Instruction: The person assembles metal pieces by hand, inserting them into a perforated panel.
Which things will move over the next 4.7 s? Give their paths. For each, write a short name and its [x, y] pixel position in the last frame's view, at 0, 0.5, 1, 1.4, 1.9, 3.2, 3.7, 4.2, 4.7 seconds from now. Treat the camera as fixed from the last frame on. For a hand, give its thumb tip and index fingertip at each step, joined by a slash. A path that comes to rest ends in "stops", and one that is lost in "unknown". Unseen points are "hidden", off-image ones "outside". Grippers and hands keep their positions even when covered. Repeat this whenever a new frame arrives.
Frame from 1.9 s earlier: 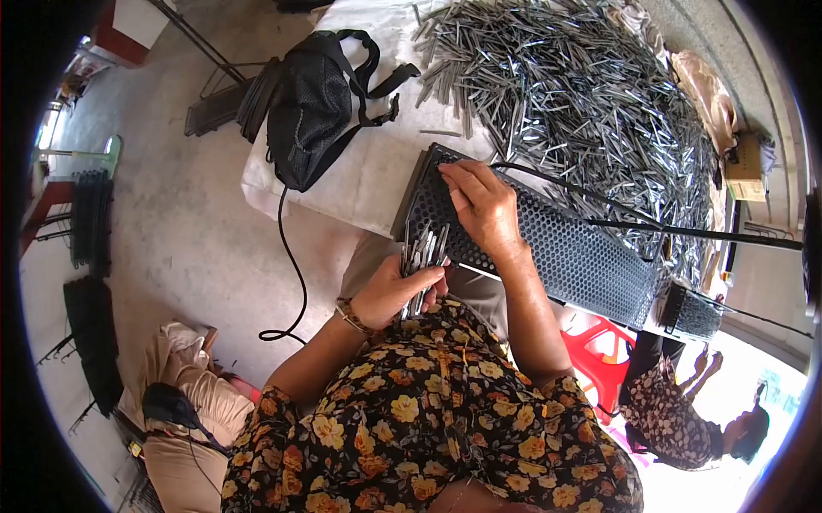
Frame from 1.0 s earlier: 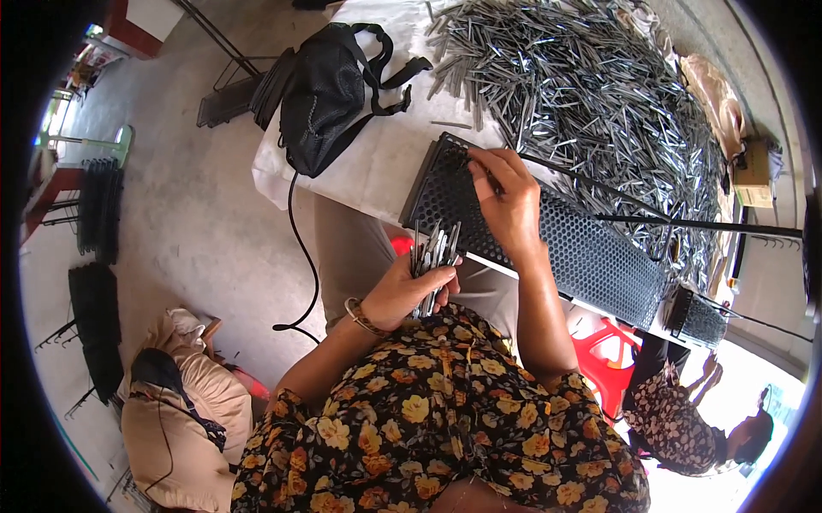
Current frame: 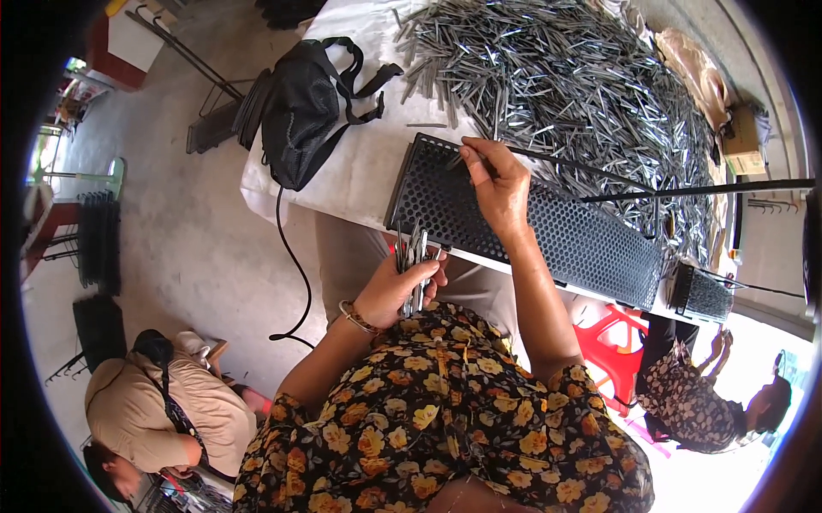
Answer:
bundle of thin metal strips: [412, 265] [417, 262] [419, 265] [420, 265] [422, 265] [424, 263] [430, 264] [424, 268] [398, 264]
left hand: [435, 262]/[444, 259] [439, 262]/[448, 260] [441, 265]/[450, 264] [441, 266]/[450, 264] [445, 267]/[455, 264] [447, 269]/[453, 265] [454, 268]/[460, 266] [445, 268]/[452, 268] [418, 258]/[426, 250]
right hand: [464, 152]/[467, 141] [467, 153]/[467, 140] [467, 157]/[464, 148] [472, 158]/[471, 148] [452, 170]/[448, 154] [440, 211]/[439, 203] [450, 214]/[451, 210] [485, 158]/[492, 157] [480, 156]/[489, 154]

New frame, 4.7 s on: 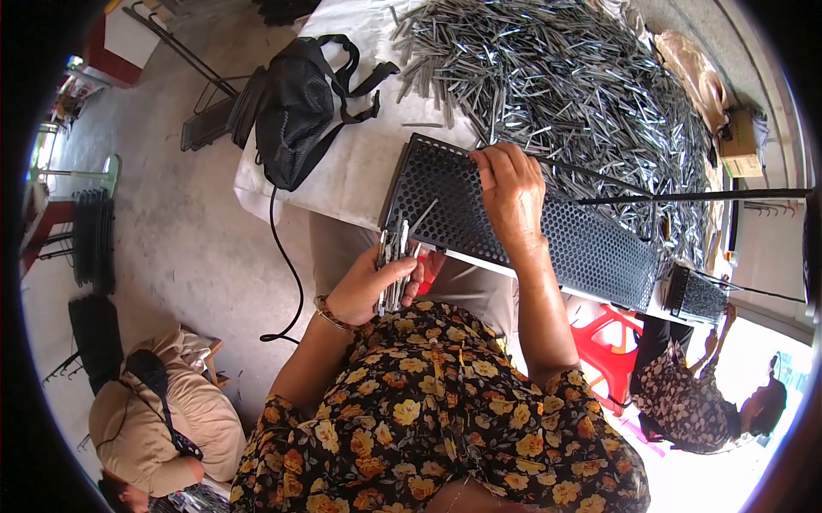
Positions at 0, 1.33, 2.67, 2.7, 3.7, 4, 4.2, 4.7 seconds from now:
bundle of thin metal strips: [393, 265] [363, 249] [421, 268] [422, 268] [420, 267] [421, 268] [410, 272] [394, 280]
left hand: [413, 260]/[421, 252] [381, 246]/[388, 233] [440, 273]/[451, 253] [441, 273]/[451, 254] [441, 272]/[446, 261] [442, 276]/[446, 267] [429, 283]/[434, 276] [409, 292]/[418, 282]
right hand: [476, 157]/[485, 155] [427, 257]/[414, 237] [454, 207]/[456, 196] [447, 218]/[448, 210] [470, 188]/[482, 175] [448, 227]/[444, 213] [446, 256]/[429, 235] [436, 256]/[427, 241]

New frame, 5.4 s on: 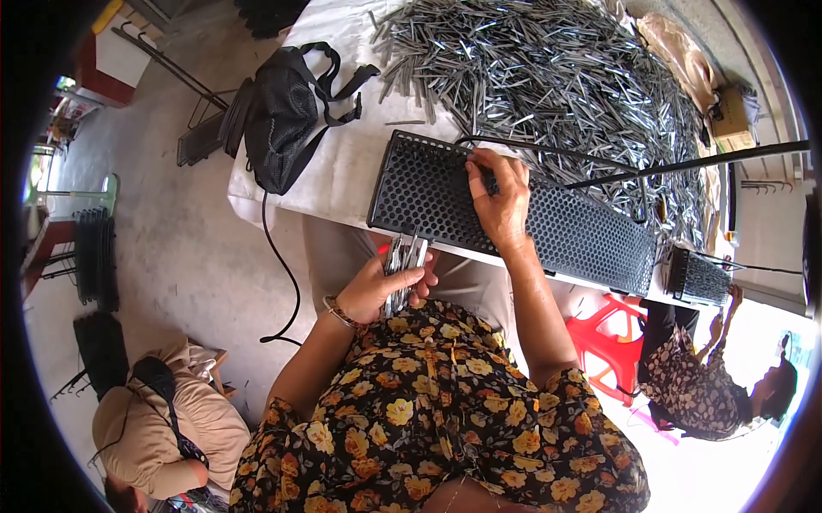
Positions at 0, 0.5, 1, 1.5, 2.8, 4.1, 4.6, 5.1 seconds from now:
bundle of thin metal strips: [402, 271] [411, 263] [412, 270] [418, 264] [425, 267] [437, 268] [436, 262] [438, 259]
left hand: [423, 273]/[430, 264] [431, 266]/[439, 257] [434, 272]/[441, 269] [437, 261]/[444, 255] [445, 267]/[453, 257] [457, 267]/[466, 259] [459, 261]/[467, 256] [456, 254]/[464, 255]
right hand: [474, 167]/[478, 152] [445, 208]/[444, 201] [497, 167]/[501, 156] [473, 184]/[479, 171] [482, 177]/[489, 167] [487, 186]/[493, 176] [484, 218]/[479, 217] [497, 209]/[490, 206]

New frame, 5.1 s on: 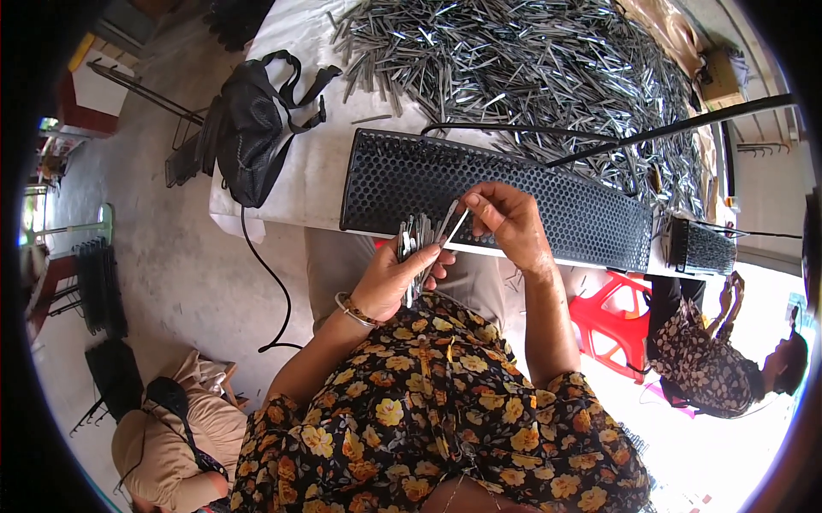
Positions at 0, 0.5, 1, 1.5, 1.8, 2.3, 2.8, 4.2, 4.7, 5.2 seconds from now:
bundle of thin metal strips: [415, 255] [421, 258] [419, 257] [425, 258] [426, 259] [420, 256] [423, 260] [433, 262] stops
left hand: [433, 248]/[442, 248] [438, 253]/[448, 250] [436, 251]/[445, 246] [444, 255]/[454, 247] [445, 260]/[454, 243] [440, 255]/[450, 245] [446, 257]/[452, 248] [452, 265]/[461, 253] [455, 266]/[466, 256] [449, 264]/[458, 256]
right hand: [471, 196]/[465, 195] [487, 158]/[490, 150] [470, 166]/[473, 155] [494, 165]/[498, 153] [491, 157]/[495, 147] [445, 215]/[446, 207] [512, 157]/[513, 155] [521, 169]/[526, 146] [507, 164]/[518, 137] [505, 169]/[513, 147]

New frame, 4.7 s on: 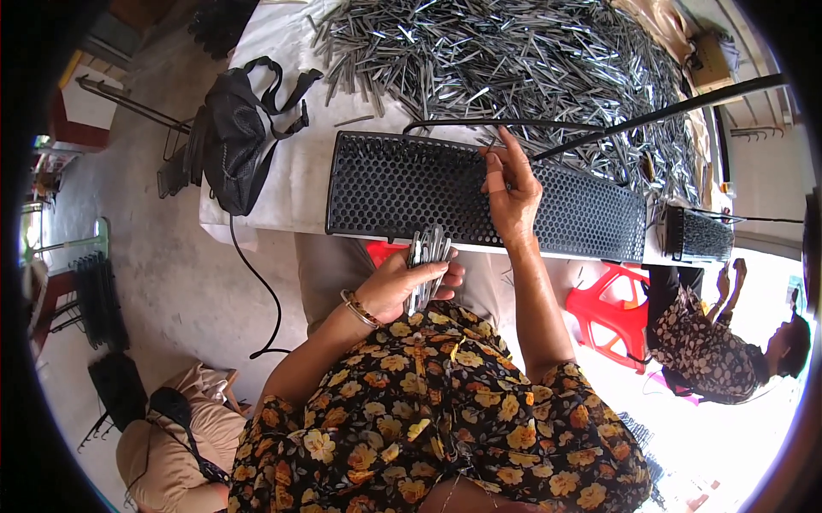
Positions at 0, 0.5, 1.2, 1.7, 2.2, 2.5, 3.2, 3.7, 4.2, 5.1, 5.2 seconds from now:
bundle of thin metal strips: [426, 264] [420, 263] [414, 264] [403, 254] [356, 255] [349, 258] [365, 263] [355, 255] [351, 255] [361, 254] [363, 254]
left hand: [443, 266]/[455, 255] [438, 264]/[447, 255] [430, 261]/[441, 252] [420, 250]/[434, 245] [373, 246]/[387, 239] [360, 250]/[376, 243] [377, 254]/[394, 249] [373, 251]/[387, 241] [357, 234]/[378, 237] [371, 245]/[389, 245] [373, 244]/[391, 244]
right hand: [492, 159]/[502, 131] [491, 164]/[497, 142] [480, 176]/[479, 164] [433, 232]/[430, 225] [383, 209]/[383, 204] [359, 147]/[361, 135] [351, 157]/[350, 146] [354, 211]/[359, 213] [359, 197]/[365, 199] [368, 147]/[368, 137] [366, 149]/[366, 136]

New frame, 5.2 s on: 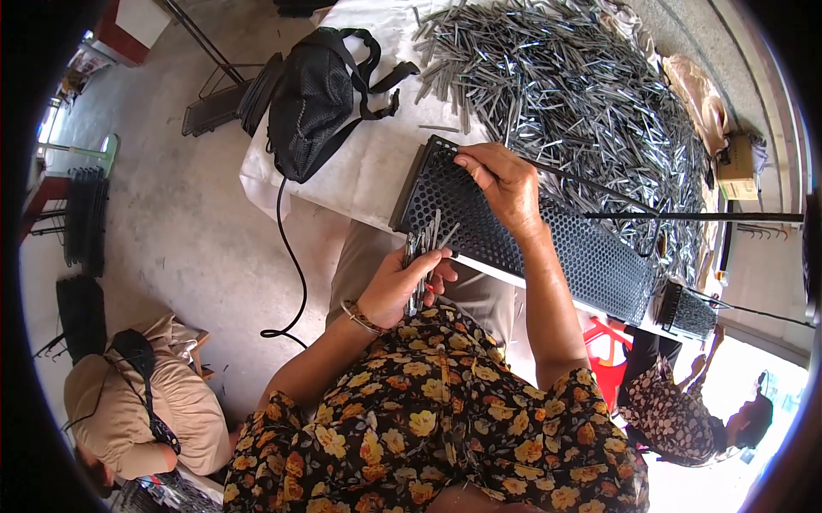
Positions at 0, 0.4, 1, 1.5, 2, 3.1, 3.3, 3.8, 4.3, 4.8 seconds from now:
left hand: [438, 253]/[449, 257] [439, 254]/[451, 260] [441, 253]/[454, 254] [441, 254]/[450, 259] [442, 255]/[451, 249] [440, 247]/[448, 250] [444, 251]/[455, 250] [454, 267]/[465, 263] [449, 263]/[458, 267] [449, 263]/[456, 269]
right hand: [463, 163]/[465, 150] [456, 170]/[458, 157] [444, 208]/[442, 202] [480, 168]/[481, 160] [448, 233]/[446, 227] [468, 199]/[472, 187] [451, 231]/[449, 226] [462, 230]/[456, 229] [504, 178]/[505, 168] [479, 184]/[486, 172]

